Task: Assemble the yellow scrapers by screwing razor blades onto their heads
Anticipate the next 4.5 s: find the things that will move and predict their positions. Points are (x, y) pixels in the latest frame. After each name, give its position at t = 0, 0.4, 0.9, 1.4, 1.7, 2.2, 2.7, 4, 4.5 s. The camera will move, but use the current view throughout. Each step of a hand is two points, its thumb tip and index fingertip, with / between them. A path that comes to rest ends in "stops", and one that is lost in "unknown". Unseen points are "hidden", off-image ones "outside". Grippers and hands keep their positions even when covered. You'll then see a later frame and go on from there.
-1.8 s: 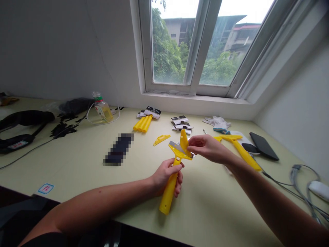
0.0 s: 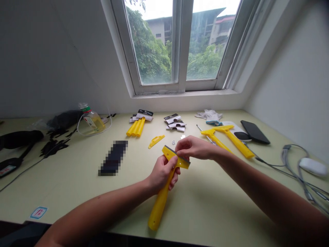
yellow scraper with razor blade: (166, 185) (168, 181) (162, 171) (161, 174) (160, 174) (162, 172) (165, 168) (166, 171) (165, 172)
yellow plastic clamp plate: (176, 158) (177, 155) (164, 145) (161, 148) (161, 147) (163, 147) (165, 143) (170, 146) (170, 147)
left hand: (177, 155)/(178, 169) (179, 155)/(179, 163) (169, 146)/(167, 151) (166, 147)/(166, 153) (165, 147)/(165, 152) (168, 146)/(167, 150) (170, 143)/(168, 146) (175, 148)/(174, 151) (176, 149)/(176, 152)
right hand: (178, 155)/(177, 157) (181, 149)/(180, 152) (187, 141)/(184, 142) (177, 142)/(176, 145) (178, 144)/(174, 144) (178, 140)/(177, 142) (178, 143)/(177, 145) (177, 151)/(175, 149) (178, 152)/(177, 151)

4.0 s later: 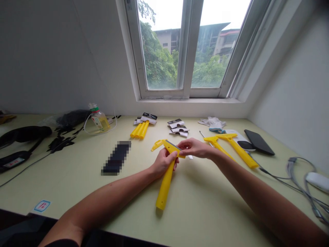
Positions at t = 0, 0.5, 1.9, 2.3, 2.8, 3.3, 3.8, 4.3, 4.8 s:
yellow scraper with razor blade: (168, 174) (167, 175) (167, 173) (166, 172) (166, 166) (160, 166) (159, 158) (162, 167) (164, 171)
yellow plastic clamp plate: (173, 150) (173, 151) (170, 149) (172, 149) (179, 145) (178, 144) (173, 140) (178, 151) (181, 155)
left hand: (178, 152)/(177, 155) (179, 152)/(178, 155) (174, 150)/(175, 153) (176, 150)/(176, 153) (179, 152)/(182, 143) (176, 149)/(182, 148) (172, 140)/(168, 141) (175, 149)/(171, 151) (177, 153)/(173, 155)
right hand: (179, 155)/(178, 153) (180, 156)/(180, 155) (177, 154)/(177, 152) (178, 152)/(179, 151) (181, 145)/(183, 145) (180, 140)/(180, 144) (199, 149)/(195, 148) (199, 149)/(197, 151) (183, 150)/(180, 151)

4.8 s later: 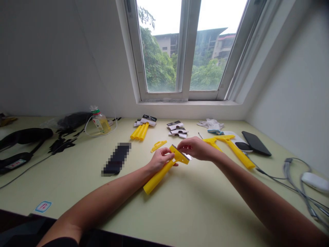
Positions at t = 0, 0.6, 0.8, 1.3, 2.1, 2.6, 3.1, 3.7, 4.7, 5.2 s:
screwdriver with clear purple handle: (211, 153) (211, 153) (211, 153) (211, 153) (211, 153) (206, 154) (219, 124) (195, 136) (192, 137) (193, 138)
right hand: (182, 150)/(179, 152) (176, 152)/(175, 154) (175, 152)/(175, 154) (176, 155)/(174, 147) (206, 150)/(205, 143) (220, 160)/(215, 156) (241, 104)/(241, 109) (216, 120)/(218, 124) (210, 121)/(215, 124) (205, 122)/(212, 124)

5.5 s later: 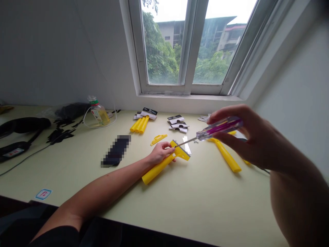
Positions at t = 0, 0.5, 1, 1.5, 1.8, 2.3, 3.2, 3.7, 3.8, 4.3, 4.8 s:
yellow plastic clamp plate: (180, 151) (179, 150) (178, 149) (178, 149) stops
screwdriver with clear purple handle: (208, 132) (212, 141) (204, 137) (210, 131) (212, 131) (214, 127) (196, 131) (199, 131) (203, 131) (208, 133) (199, 131)
right hand: (215, 136)/(215, 118) (214, 139)/(213, 124) (214, 139)/(209, 119) (217, 134)/(213, 116) (219, 137)/(213, 118) (217, 130)/(215, 116) (212, 135)/(208, 118) (214, 135)/(210, 116) (213, 132)/(212, 118) (216, 133)/(213, 120) (215, 134)/(212, 120)

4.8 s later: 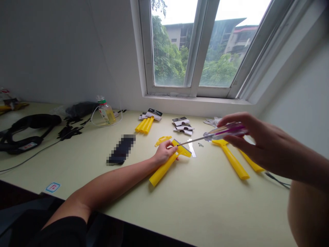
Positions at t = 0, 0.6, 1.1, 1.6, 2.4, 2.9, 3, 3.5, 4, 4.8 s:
yellow scraper with razor blade: (167, 165) (167, 165) (167, 165) (166, 166) (162, 155) (167, 163) (168, 167) (171, 175) stops
yellow plastic clamp plate: (182, 149) (181, 149) (179, 147) (181, 149) (167, 133) (179, 141) (181, 145) (184, 151) (183, 151) (186, 154)
screwdriver with clear purple handle: (213, 134) (213, 137) (238, 124) (215, 143) (209, 143) stops
left hand: (179, 147)/(173, 148) (179, 147)/(173, 148) (179, 146)/(174, 148) (178, 146)/(174, 148) (159, 130)/(165, 134) (179, 142)/(171, 137) (182, 146)/(176, 140) (188, 154)/(182, 149) (187, 154)/(182, 149) (190, 157)/(187, 148)
right hand: (223, 138)/(220, 124) (223, 142)/(218, 125) (251, 118)/(251, 112) (217, 148)/(224, 152) (184, 146)/(181, 146) (188, 141)/(187, 144) (188, 138)/(187, 140) (181, 147)/(182, 149) stops

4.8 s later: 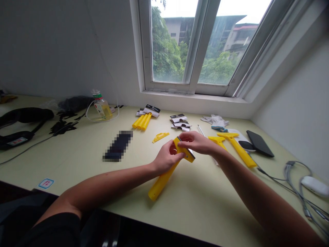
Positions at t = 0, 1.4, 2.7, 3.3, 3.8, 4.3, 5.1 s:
yellow scraper with razor blade: (167, 172) (165, 154) (168, 153) (166, 154) (163, 157) stops
yellow plastic clamp plate: (184, 150) (182, 143) (178, 134) (177, 135) (174, 137) stops
screwdriver with clear purple handle: (204, 134) (204, 134) (204, 134) (204, 134) (204, 134) (213, 148) (229, 111)
left hand: (188, 153)/(185, 145) (182, 149)/(181, 138) (180, 142)/(183, 142) (181, 146)/(183, 144) (175, 147)/(179, 145) stops
right hand: (178, 144)/(180, 144) (202, 142)/(201, 142) (187, 136)/(187, 140) (185, 138)/(187, 138) (187, 134)/(187, 137) (209, 148)/(206, 143) (222, 120)/(218, 115)

